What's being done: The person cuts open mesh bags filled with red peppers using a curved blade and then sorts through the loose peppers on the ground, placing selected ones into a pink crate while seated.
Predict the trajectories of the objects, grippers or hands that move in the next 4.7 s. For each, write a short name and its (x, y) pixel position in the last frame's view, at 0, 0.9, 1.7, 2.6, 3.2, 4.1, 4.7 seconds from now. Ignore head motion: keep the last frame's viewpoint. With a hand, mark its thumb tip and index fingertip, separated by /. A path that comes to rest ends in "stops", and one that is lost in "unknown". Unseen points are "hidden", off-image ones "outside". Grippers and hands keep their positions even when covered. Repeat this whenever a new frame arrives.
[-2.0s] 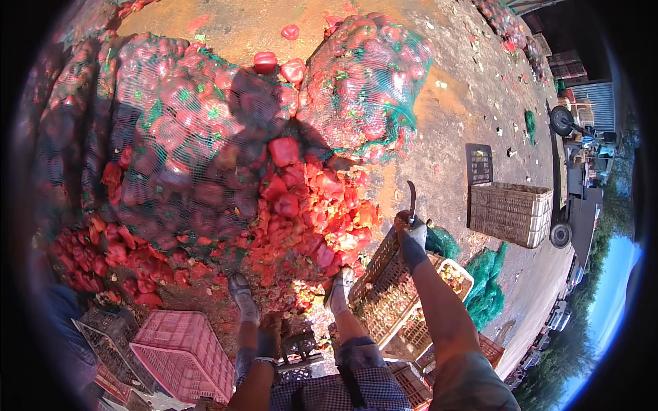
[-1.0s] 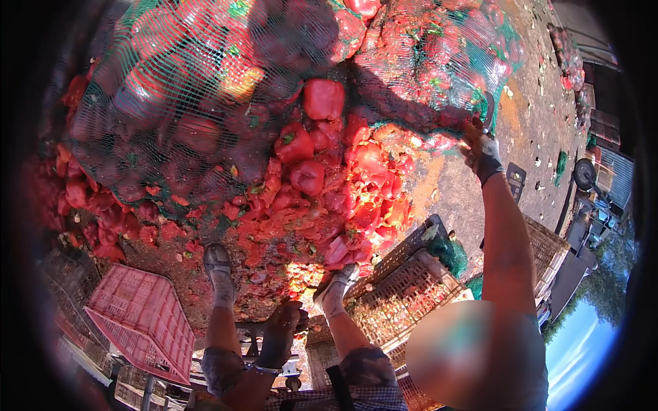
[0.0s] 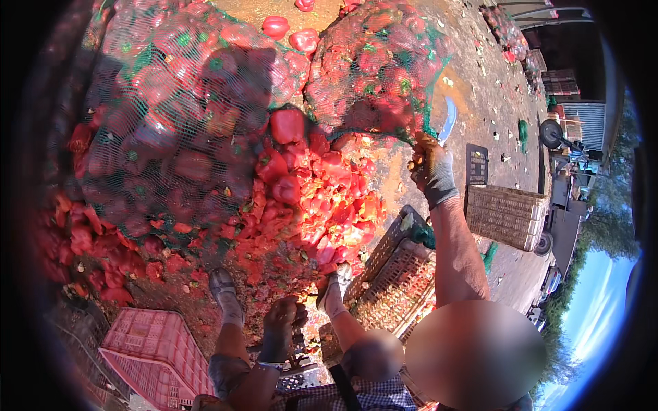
curved knife: (447, 125) (347, 305) (335, 305) (446, 118) (451, 58) (447, 56) (465, 147)
green mesh bag of red peppers: (374, 72) (406, 124) (372, 147) (367, 137) (374, 121) (367, 133) (376, 153)
left hand: (292, 304)/(295, 299) (362, 203)/(345, 182) (323, 246)/(323, 240) (324, 241)/(318, 237) (319, 230)/(312, 231) (324, 227)/(320, 220) (322, 241)/(314, 227)
right hand: (417, 136)/(418, 139) (335, 310)/(338, 301) (309, 329)/(313, 313) (430, 129)/(431, 127) (445, 75)/(446, 71) (439, 65)/(438, 63) (440, 165)/(445, 161)

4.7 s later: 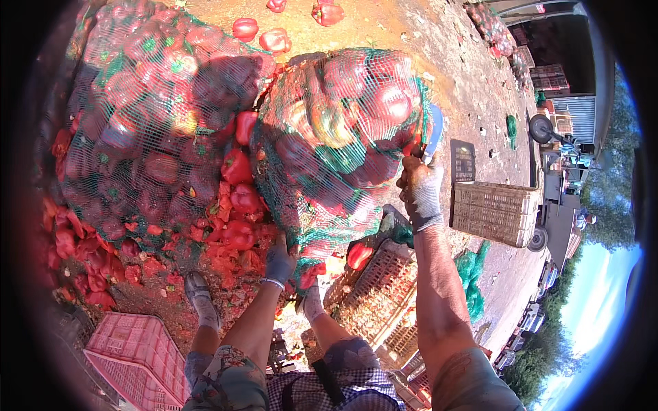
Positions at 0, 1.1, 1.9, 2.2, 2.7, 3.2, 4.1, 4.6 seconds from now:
curved knife: (434, 136) (310, 368) (281, 369) (273, 359) (284, 346) (302, 344) (255, 303) (230, 270)
green mesh bag of red peppers: (337, 149) (359, 231) (253, 265) stops
thin tie string: hidden hidden hidden (182, 350) (185, 354) (253, 409) hidden hidden
left hand: (291, 245)/(283, 231) (359, 277)/(358, 280) (185, 375)/(189, 376) (156, 347)/(161, 346) (146, 349)/(149, 351) outside/(216, 406) outside/(240, 408) outside/(245, 406)
right hand: (406, 157)/(412, 153) (295, 387)/(298, 379) (269, 393)/(268, 383) (262, 384)/(261, 377) (263, 366)/(265, 355) (268, 364)/(278, 344) (254, 330)/(266, 315) (233, 300)/(235, 287)

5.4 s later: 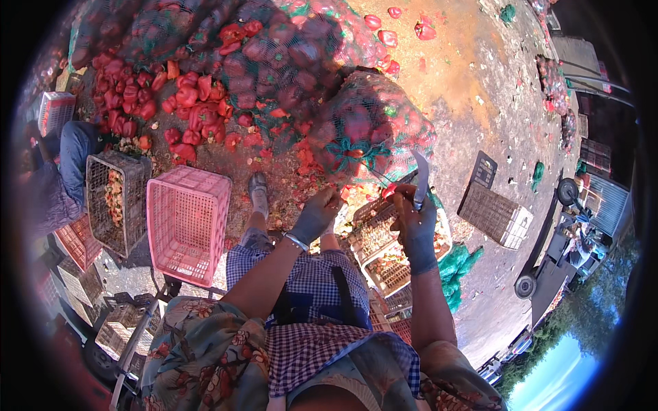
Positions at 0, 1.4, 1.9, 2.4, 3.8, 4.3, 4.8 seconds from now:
curved knife: (422, 181) (408, 214) (380, 220) (377, 223) hidden hidden (356, 223)
green mesh bag of red peppers: (372, 128) (372, 128) (372, 128) (382, 131) (382, 126) (388, 133) (357, 159)
thin tie string: (382, 178) hidden (375, 191) (371, 151) (320, 108) (328, 120) hidden
left hand: (339, 201)/(333, 203) (299, 208)/(302, 211) (324, 204)/(324, 189) (361, 166)/(361, 159) (320, 121)/(321, 126) (329, 140)/(325, 149) (273, 200)/(273, 207)
right hand: (402, 196)/(399, 191) (392, 227)/(397, 230) (371, 231)/(372, 230) (364, 232)/(365, 229) (369, 159)/(367, 160) (387, 158)/(384, 164) (339, 222)/(339, 226)

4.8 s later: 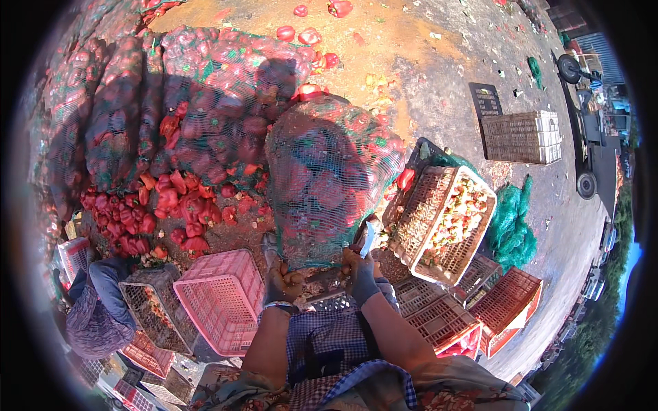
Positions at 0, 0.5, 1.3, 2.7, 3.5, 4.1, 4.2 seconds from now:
curved knife: (367, 240) (376, 245) hidden (356, 160) (376, 164) hidden hidden
green mesh bag of red peppers: (329, 175) (328, 183) (331, 155) (321, 177) (317, 175) (317, 184) (317, 185)
left hand: (276, 257)/(278, 264) (276, 253)/(279, 259) (293, 188)/(293, 189) (288, 266)/(290, 266) (279, 212)/(284, 216) stops
right hand: (347, 248)/(350, 252) (355, 257)/(354, 262) (364, 216)/(365, 223) (357, 169)/(361, 160) (364, 173)/(363, 173) (368, 154)/(368, 158) (369, 156)/(370, 160)

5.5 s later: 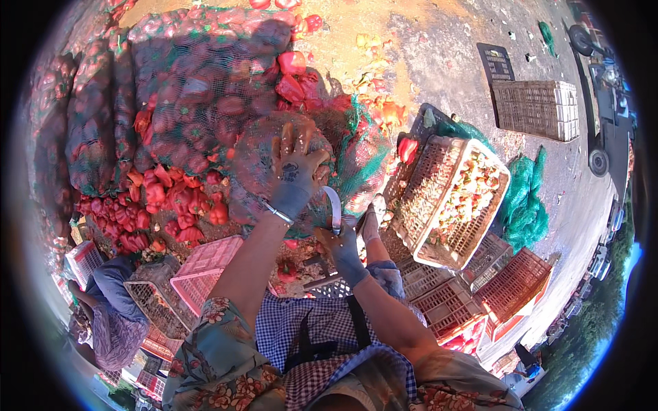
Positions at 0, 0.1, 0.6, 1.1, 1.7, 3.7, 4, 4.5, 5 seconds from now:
curved knife: (335, 211) (339, 210) (402, 164) (376, 101) (395, 198) (258, 78) (348, 143) (271, 226) (336, 187)
green mesh bag of red peppers: (306, 170) (311, 168) (311, 164) (299, 169) (303, 173) (171, 256) (200, 250) (209, 209) (222, 213)
left hand: (321, 168)/(322, 153) (317, 166)/(321, 158) (285, 221)/(287, 225) (279, 240)/(282, 245) (239, 258)/(244, 267) (138, 248)/(144, 255) (146, 243)/(151, 249) (264, 272)/(249, 235) (295, 271)/(290, 254)
right hand: (317, 230)/(322, 228) (320, 227)/(325, 223) (384, 175)/(386, 173) (364, 114)/(366, 113) (372, 207)/(374, 215) (234, 154)/(230, 182) (305, 183)/(309, 203) (247, 257)/(262, 263) (321, 212)/(328, 227)

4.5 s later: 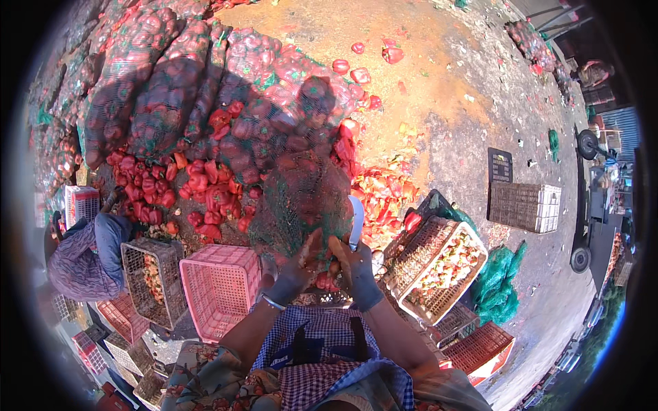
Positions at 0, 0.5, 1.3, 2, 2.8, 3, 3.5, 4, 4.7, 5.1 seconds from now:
curved knife: (356, 224) (385, 219) (355, 252) (347, 244) (357, 206) (338, 194) (410, 268) (418, 245) (495, 241) (426, 248)
green mesh bag of red peppers: (305, 206) (298, 214) (315, 217) (307, 210) (307, 209) (303, 209) (328, 226) (344, 242) (376, 235) (343, 236)
left hand: (319, 261)/(316, 234) (336, 268)/(335, 257) (325, 250)/(327, 239) (269, 226)/(271, 223) (274, 246)/(274, 250) (269, 246)/(274, 251) (298, 270)/(301, 275) (302, 237)/(310, 239) (330, 218)/(324, 204) (294, 281)/(293, 279)
right hand: (334, 238)/(338, 246) (372, 230)/(371, 243) (328, 265)/(323, 264) (336, 261)/(340, 257) (349, 219)/(349, 212) (326, 210)/(323, 201) (378, 278)/(382, 275) (392, 265)/(392, 263) (468, 247)/(452, 252) (402, 256)/(399, 253)

